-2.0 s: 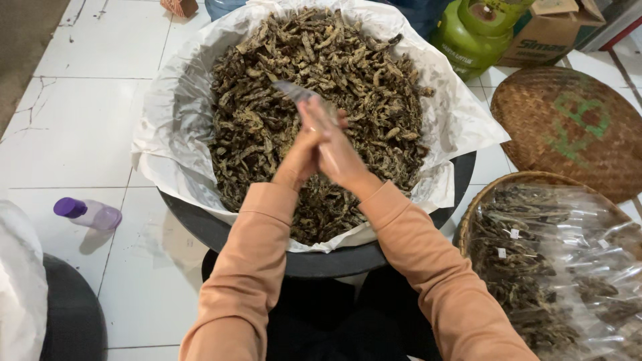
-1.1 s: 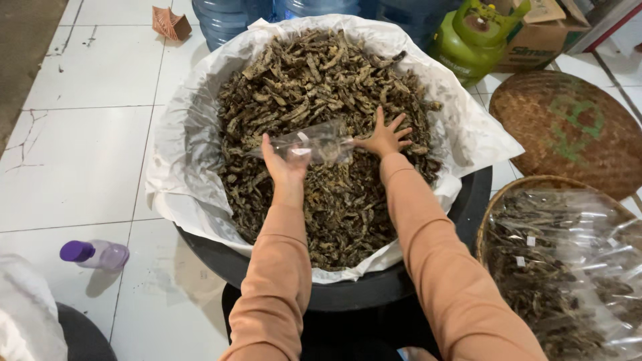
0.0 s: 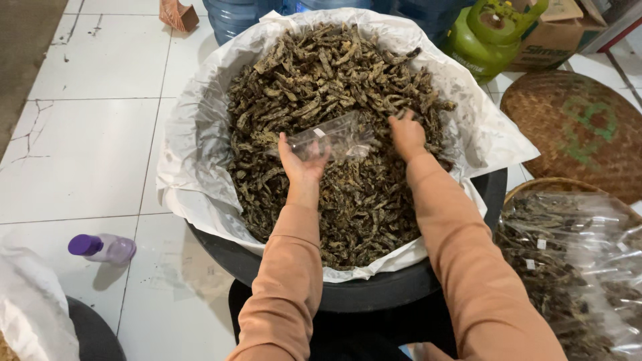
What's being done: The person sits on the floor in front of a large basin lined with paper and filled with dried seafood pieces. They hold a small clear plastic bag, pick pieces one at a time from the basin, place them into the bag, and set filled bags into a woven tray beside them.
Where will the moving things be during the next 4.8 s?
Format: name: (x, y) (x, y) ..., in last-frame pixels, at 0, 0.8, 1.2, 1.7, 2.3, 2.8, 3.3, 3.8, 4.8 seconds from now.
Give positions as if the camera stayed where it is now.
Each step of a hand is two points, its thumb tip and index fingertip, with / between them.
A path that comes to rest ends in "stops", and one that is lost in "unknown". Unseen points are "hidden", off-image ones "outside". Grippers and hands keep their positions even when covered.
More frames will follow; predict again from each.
small clear plastic bag: (324, 139) (321, 143) (324, 141) (324, 139) (312, 125) (319, 131) (341, 137) (337, 136) (338, 145)
handful of dried seafood pieces: (401, 114) (365, 137) (362, 121) (327, 141) (308, 135) (315, 139) hidden hidden hidden
handful of dried seafood pieces: hidden hidden hidden hidden hidden (402, 161) (393, 118) (395, 115) hidden
left hand: (281, 134)/(295, 134) (277, 146)/(293, 146) (285, 144)/(306, 139) (283, 138)/(307, 134) (263, 145)/(288, 130) (271, 144)/(295, 136) (287, 151)/(308, 145) (284, 146)/(303, 139) (281, 136)/(298, 117)
right hand: (398, 128)/(388, 112) (372, 151)/(350, 133) (360, 136)/(355, 112) (350, 122)/(354, 113) (382, 175)/(374, 124) (402, 152)/(400, 147) (388, 126)/(399, 122) (389, 124)/(398, 122) (360, 163)/(342, 152)

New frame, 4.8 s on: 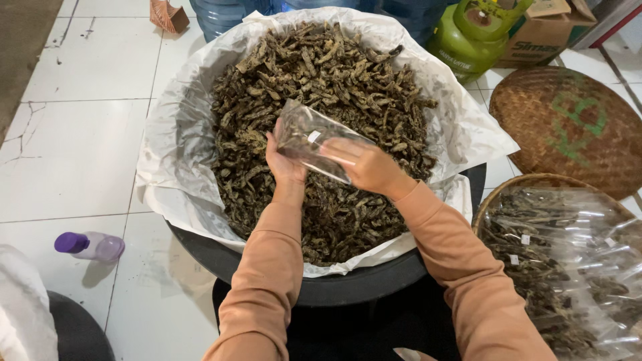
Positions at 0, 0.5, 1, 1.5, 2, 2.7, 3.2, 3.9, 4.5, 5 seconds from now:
small clear plastic bag: (321, 142) (309, 138) (293, 132) (296, 130) (300, 135) (294, 134) (320, 134) (311, 135) (315, 128) (312, 128)
handful of dried seafood pieces: hidden hidden hidden (384, 119) (354, 133) (322, 148) hidden hidden hidden hidden
left hand: (267, 134)/(284, 116) (280, 126)/(293, 121) (256, 129)/(270, 121) (261, 129)/(274, 119) (264, 133)/(276, 123) (259, 132)/(276, 117) (296, 126)/(311, 121) (289, 121)/(300, 119) (300, 118)/(311, 117) (299, 122)/(311, 118)
right hand: (341, 160)/(322, 150) (351, 153)/(336, 146) (357, 182)/(367, 150) (369, 130)/(376, 116) (343, 141)/(354, 139) (333, 154)/(324, 144) (347, 153)/(337, 147) (336, 161)/(328, 153) (347, 137)/(346, 125) (351, 141)/(331, 127)

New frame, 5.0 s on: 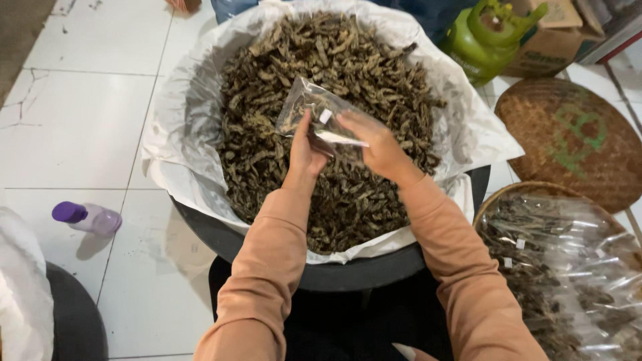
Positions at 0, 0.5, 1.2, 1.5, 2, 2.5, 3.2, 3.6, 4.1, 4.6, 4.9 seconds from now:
small clear plastic bag: (321, 117) (295, 118) (317, 126) (291, 112) (307, 117) (401, 159) outside (587, 354) hidden hidden hidden
left hand: (307, 110)/(320, 107) (259, 121)/(273, 115) (292, 124)/(306, 121) (256, 118)/(273, 107) (273, 114)/(292, 98) (390, 161)/(412, 166) (418, 258)/(427, 225) (171, 224)/(160, 208) (207, 246)/(206, 244) (205, 260)/(196, 250) (135, 266)/(143, 260)
right hand: (360, 133)/(341, 117) (337, 175)/(323, 168) (351, 130)/(343, 119) (338, 156)/(316, 141) (393, 141)/(389, 135) (394, 229)/(391, 202) outside (596, 330)/(606, 335) (496, 199)/(503, 193) (329, 123)/(329, 119) (328, 95)/(329, 96)

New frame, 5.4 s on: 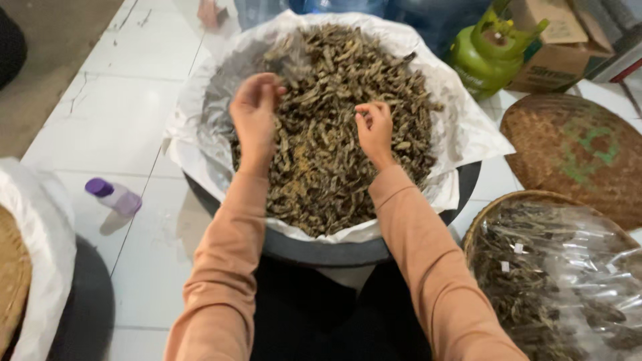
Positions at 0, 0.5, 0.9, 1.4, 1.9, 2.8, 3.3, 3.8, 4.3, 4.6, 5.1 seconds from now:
small clear plastic bag: (281, 65) (300, 73) (308, 76) (397, 112) (303, 128) (317, 130) (318, 119) (326, 119) (316, 117) (316, 110) (318, 109)
handful of dried seafood pieces: hidden hidden hidden hidden hidden hidden (387, 122) (366, 58) (346, 83) (329, 89) (322, 115)
left hand: (266, 81)/(271, 77) (309, 103)/(305, 112) (329, 120)/(321, 111) (380, 170)/(377, 144) (282, 97)/(281, 101) (277, 111)/(296, 118) (274, 114)/(297, 125) (282, 116)/(306, 125) (273, 123)/(306, 122) (271, 125)/(302, 124) (273, 121)/(305, 117)
right hand: (357, 110)/(357, 108) (333, 125)/(322, 114) (341, 125)/(335, 105) (387, 95)/(400, 67) (317, 157)/(305, 141) (362, 216)/(353, 186) (375, 142)/(378, 122) (348, 81)/(351, 53) (332, 94)/(350, 85) (335, 100)/(345, 79) (346, 80)/(339, 79)

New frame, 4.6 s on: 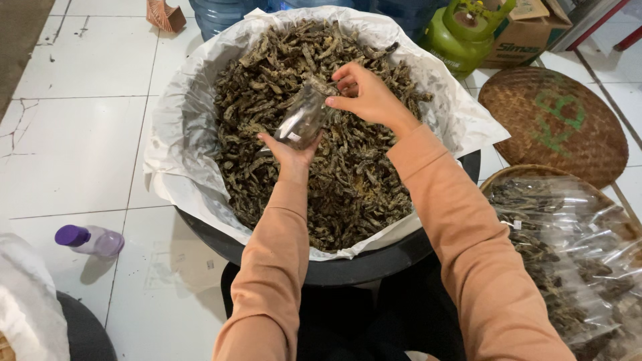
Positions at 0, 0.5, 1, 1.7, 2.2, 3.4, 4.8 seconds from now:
small clear plastic bag: (304, 114) (308, 114) (284, 112) (294, 118) (315, 125) (321, 137) (312, 126)
handful of dried seafood pieces: (319, 92) (307, 117) (282, 119) hidden hidden hidden hidden
left hand: (256, 135)/(287, 128) (257, 131)/(289, 121) (236, 141)/(263, 125) (244, 135)/(269, 123) (263, 133)/(278, 132) (279, 144)/(301, 136) (262, 148)/(284, 137)
right hand: (327, 103)/(334, 80) (340, 82)/(332, 82) (324, 141)/(339, 103) (322, 203)/(312, 156) (365, 114)/(375, 98) (348, 107)/(347, 111) (381, 90)/(356, 112)

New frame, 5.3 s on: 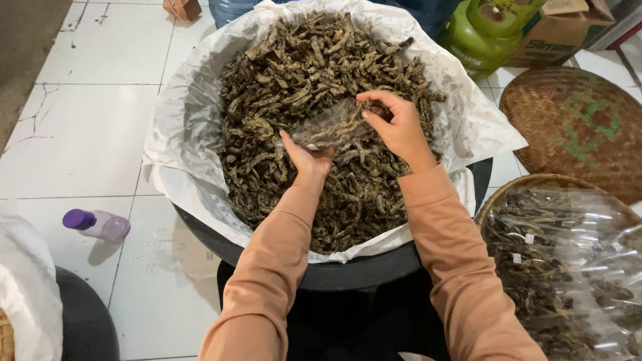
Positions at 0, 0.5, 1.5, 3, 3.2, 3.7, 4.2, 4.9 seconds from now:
small clear plastic bag: (329, 126) (326, 123) (302, 119) (312, 110) (304, 110) (298, 103) (480, 179) outside
left hand: (279, 133)/(308, 123) (274, 132)/(303, 120) (261, 109)/(278, 91) (296, 105)/(312, 101) (291, 105)/(306, 101) (303, 103)/(315, 102) (496, 190)/(507, 193) (391, 209)/(374, 176)
right hand: (365, 114)/(362, 99) (379, 121)/(374, 92) (317, 163)/(304, 150) (342, 131)/(340, 123) (343, 128)/(331, 108) (344, 131)/(333, 105) (494, 241)/(529, 194) outside

